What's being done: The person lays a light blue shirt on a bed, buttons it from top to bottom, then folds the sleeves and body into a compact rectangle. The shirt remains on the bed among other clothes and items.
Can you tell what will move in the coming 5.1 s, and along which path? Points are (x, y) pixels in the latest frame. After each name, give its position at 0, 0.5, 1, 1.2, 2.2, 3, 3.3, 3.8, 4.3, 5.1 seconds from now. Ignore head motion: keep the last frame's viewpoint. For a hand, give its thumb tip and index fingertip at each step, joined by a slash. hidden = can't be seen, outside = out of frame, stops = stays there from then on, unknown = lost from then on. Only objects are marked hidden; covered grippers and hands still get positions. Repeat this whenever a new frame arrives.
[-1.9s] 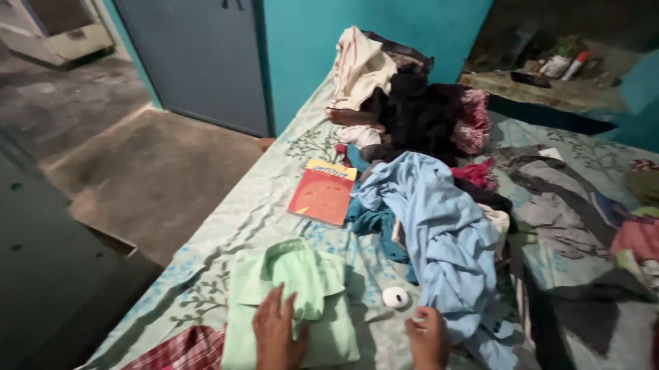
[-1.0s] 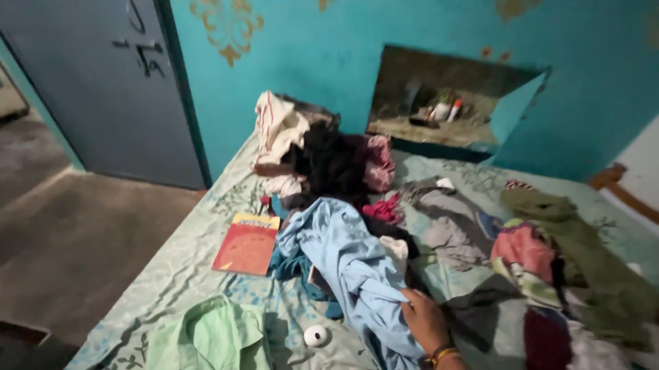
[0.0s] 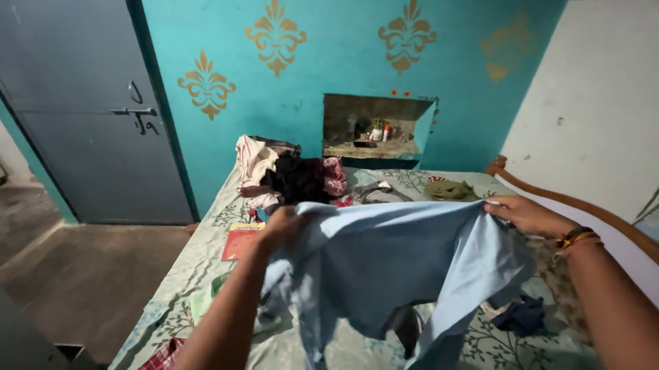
light blue shirt: (396, 262) (387, 238) (391, 282) (388, 297) (390, 286) (380, 334) (370, 338) (378, 302) (387, 292) (370, 268)
left hand: (310, 217)/(308, 220) (279, 170)/(262, 179) (236, 162)/(241, 165) (304, 138)/(317, 145) (361, 310)/(352, 275) (370, 272)/(367, 266) (365, 278)/(363, 268) (331, 266)/(324, 260) (352, 229)/(347, 217) (348, 174)/(340, 165)
right hand: (486, 206)/(485, 210) (511, 192)/(501, 189) (509, 230)/(503, 226) (487, 237)/(484, 230) (440, 202)/(422, 198) (375, 298)/(378, 257) (382, 290)/(380, 275) (415, 235)/(420, 232) (450, 211)/(435, 221) (459, 190)/(456, 174)

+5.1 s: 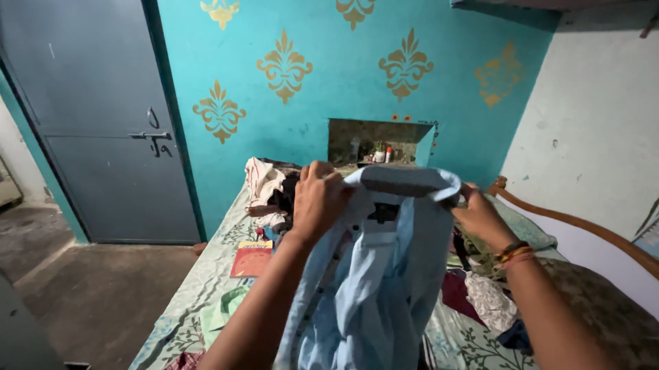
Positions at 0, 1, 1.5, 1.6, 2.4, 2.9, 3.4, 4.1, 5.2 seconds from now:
light blue shirt: (371, 277) (373, 289) (360, 292) (366, 294) (363, 294) (353, 290) (344, 326) (370, 311) (397, 333)
left hand: (347, 190)/(340, 182) (321, 215)/(319, 212) (289, 217)/(277, 213) (285, 224)/(265, 227) (282, 204)/(301, 202) (295, 208)/(316, 199) (326, 214)/(344, 217) (325, 277)/(301, 257) (366, 312)/(367, 314)
right hand: (451, 204)/(448, 188) (439, 229)/(440, 225) (426, 266)/(427, 266) (417, 255)/(415, 252) (419, 302)/(412, 284) (455, 286)/(459, 243) (350, 299)/(373, 239) (402, 236)/(395, 236) (438, 260)/(428, 246)

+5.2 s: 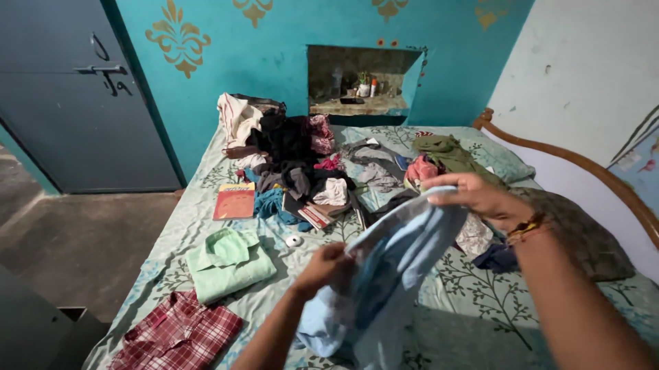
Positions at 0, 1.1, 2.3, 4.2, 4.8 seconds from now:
light blue shirt: (386, 277) (344, 263) (348, 225) (344, 295) (322, 322)
left hand: (354, 258)/(354, 259) (309, 173)/(336, 183) (281, 205)/(283, 213) outside outside
right hand: (433, 205)/(422, 191) (373, 253)/(375, 225) (413, 128)/(416, 110) (410, 342)/(427, 348) outside

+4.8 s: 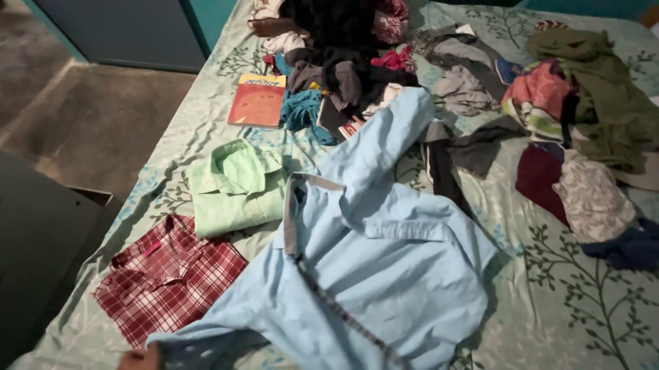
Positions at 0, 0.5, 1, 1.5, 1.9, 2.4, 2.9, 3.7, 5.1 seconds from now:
light blue shirt: (366, 262) (376, 247) (387, 240) (394, 234) (395, 234) (387, 241) (389, 232) (438, 240) (418, 238)
black garment with white stripes: (443, 170) (443, 170) (443, 170) (443, 170) (443, 170) (526, 156) (509, 149) stops
left hand: (168, 349)/(163, 339) (342, 238)/(347, 226) (350, 222)/(353, 217) (335, 214)/(340, 213) (373, 190)/(388, 189) (371, 177)/(377, 181) (362, 161)/(369, 164) (435, 161)/(435, 159) unknown
right hand: outside/(450, 355) (425, 251)/(436, 227) (464, 235)/(471, 227) (528, 290)/(517, 273) (499, 256)/(499, 246) (552, 191)/(558, 193) (465, 231)/(457, 225) (633, 284)/(613, 295) (456, 252)/(460, 248)

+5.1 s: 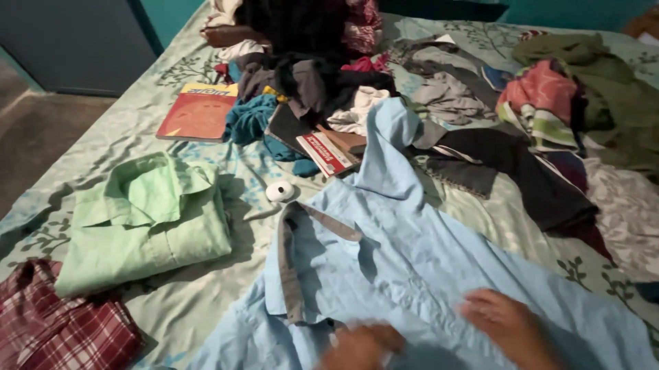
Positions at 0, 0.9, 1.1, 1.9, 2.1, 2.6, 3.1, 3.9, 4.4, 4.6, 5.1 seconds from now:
light blue shirt: (412, 288) (390, 281) (391, 282) (392, 290) (381, 286) (367, 279) (368, 275) (374, 285) (364, 284) stops
right hand: (469, 308)/(471, 300) (341, 259)/(356, 240) (329, 309)/(346, 300) (532, 306)/(538, 309) (393, 263)/(405, 263) (351, 203)/(354, 205) (321, 267)/(309, 229) (331, 269)/(333, 267) (333, 264)/(334, 267) (331, 267)/(330, 270) (335, 270)/(332, 272)

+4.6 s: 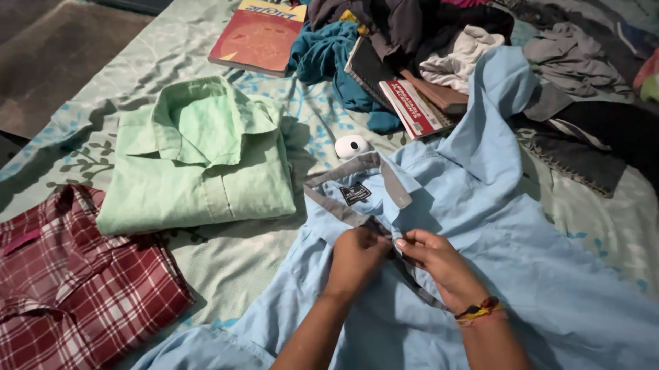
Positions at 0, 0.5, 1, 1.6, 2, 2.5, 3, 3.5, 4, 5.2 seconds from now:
light blue shirt: (438, 267) (437, 271) (436, 275) (437, 276) (437, 268) (441, 274) (469, 303) (446, 295) (478, 311) (473, 289)
left hand: (385, 244)/(380, 245) (387, 247)/(388, 248) (386, 247)/(389, 250) (385, 244)/(382, 245) (384, 239)/(383, 244) (384, 240)/(382, 242) (409, 257)/(384, 247) outside unknown
right hand: (399, 242)/(396, 244) (402, 246)/(396, 246) (399, 252)/(397, 248) (398, 254)/(397, 248) (398, 252)/(398, 243) (401, 241)/(402, 242) outside outside outside (504, 291)/(511, 285)

